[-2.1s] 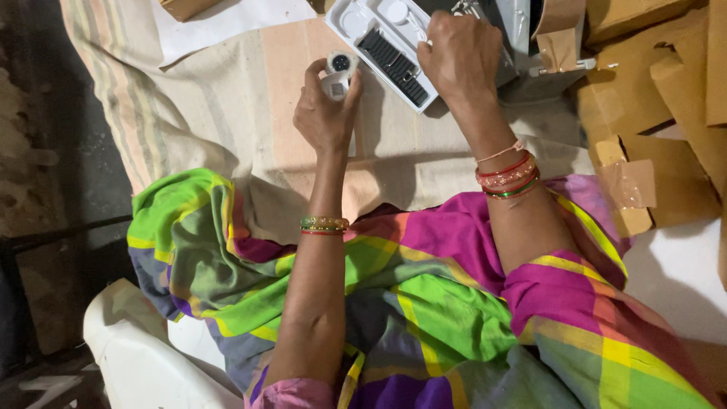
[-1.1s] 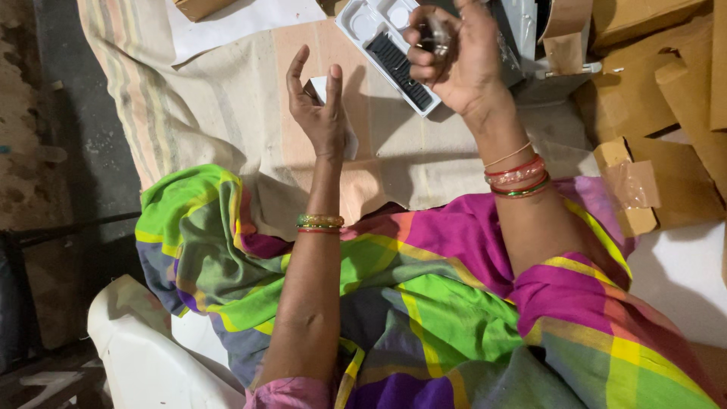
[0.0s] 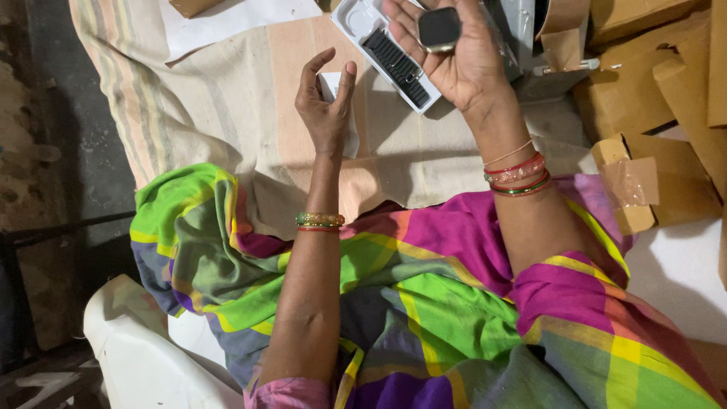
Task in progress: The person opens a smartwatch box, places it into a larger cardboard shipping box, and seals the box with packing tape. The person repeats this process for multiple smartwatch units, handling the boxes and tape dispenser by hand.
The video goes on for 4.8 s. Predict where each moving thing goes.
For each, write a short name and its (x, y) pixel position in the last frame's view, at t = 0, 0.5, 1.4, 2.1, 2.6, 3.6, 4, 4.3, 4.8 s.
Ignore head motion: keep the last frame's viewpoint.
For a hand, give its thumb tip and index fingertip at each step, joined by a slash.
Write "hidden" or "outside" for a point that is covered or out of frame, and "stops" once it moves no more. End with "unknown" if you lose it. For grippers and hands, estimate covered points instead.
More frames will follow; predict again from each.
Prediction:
smartwatch body: (438, 28) (409, 35) (344, 11) (344, 17) stops
white paper leaflet: (341, 112) (343, 112) (333, 110) (334, 110) (320, 100) (334, 91) (321, 75) (383, 42) (382, 68)
black printed smartwatch box (lid): (500, 34) (500, 34) (500, 34) (500, 34) (500, 34) (500, 34) (500, 34) (500, 34) (458, 36)
left hand: (350, 67)/(333, 54) (343, 65)/(332, 53) (333, 70)/(334, 50) (320, 67)/(319, 52) (298, 63)/(296, 48) (333, 54)/(312, 23) (297, 54)/(291, 30) (358, 59)/(337, 41) (370, 65)/(345, 42)
right hand: outside (406, 31)/(412, 1) outside (403, 50)/(373, 25) (405, 44)/(375, 7) (361, 20)/(362, 9) (349, 91)/(357, 47) (421, 47)/(431, 8) (467, 58)/(491, 8)

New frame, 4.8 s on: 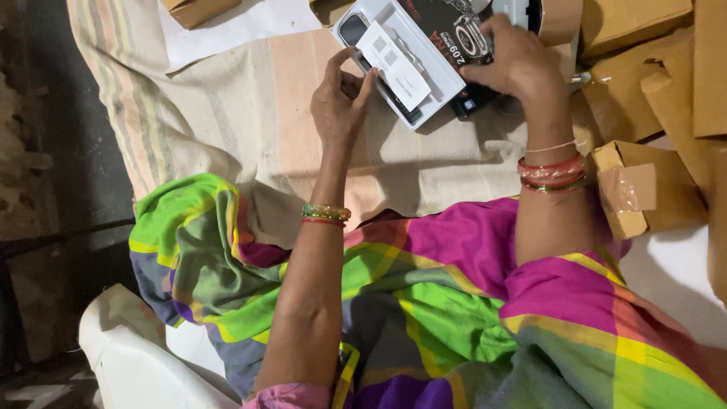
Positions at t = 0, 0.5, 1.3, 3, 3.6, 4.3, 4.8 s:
white watch box tray: (399, 61) (390, 78) hidden hidden hidden hidden hidden
black printed smartwatch box (lid): (461, 48) (473, 42) (383, 66) (435, 36) (424, 27) outside (590, 3)
open brown cardboard shipping box: hidden hidden hidden hidden hidden (426, 49) (420, 87)
left hand: (374, 74)/(350, 52) (359, 81)/(337, 46) (335, 33)/(331, 28) unknown
right hand: (467, 69)/(491, 22) (448, 89)/(487, 5) (375, 135)/(401, 59) (428, 95)/(439, 69) (429, 82)/(434, 63) (562, 4)/outside outside

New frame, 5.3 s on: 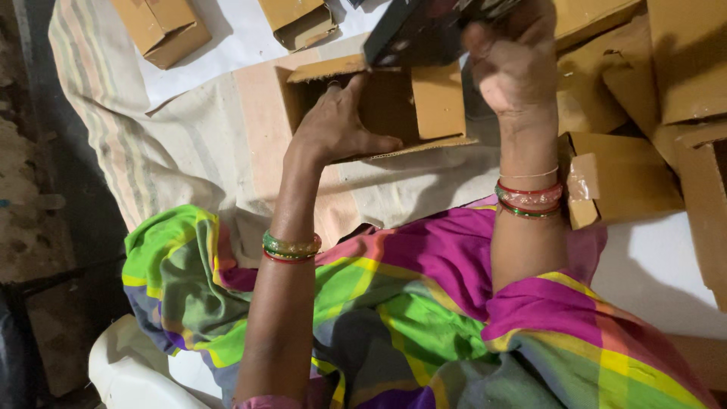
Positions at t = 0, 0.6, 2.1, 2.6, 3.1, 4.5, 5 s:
black printed smartwatch box (lid): (437, 25) (461, 106) (416, 102) (472, 37) (457, 37) (401, 45) (446, 12)
open brown cardboard shipping box: (377, 109) (366, 105) (405, 113) (363, 96) (358, 93) (346, 65) (333, 62)
left hand: (394, 148)/(360, 68) (367, 132)/(375, 85) (387, 104)/(378, 77) (368, 98)/(366, 93) (466, 133)/(405, 92) (419, 133)/(433, 106) (434, 113)/(412, 89)
right hand: (476, 33)/(490, 5) (444, 79)/(418, 91) (433, 100)/(425, 84) (493, 31)/(505, 21) (468, 33)/(483, 13) (407, 46)/(416, 42) outside

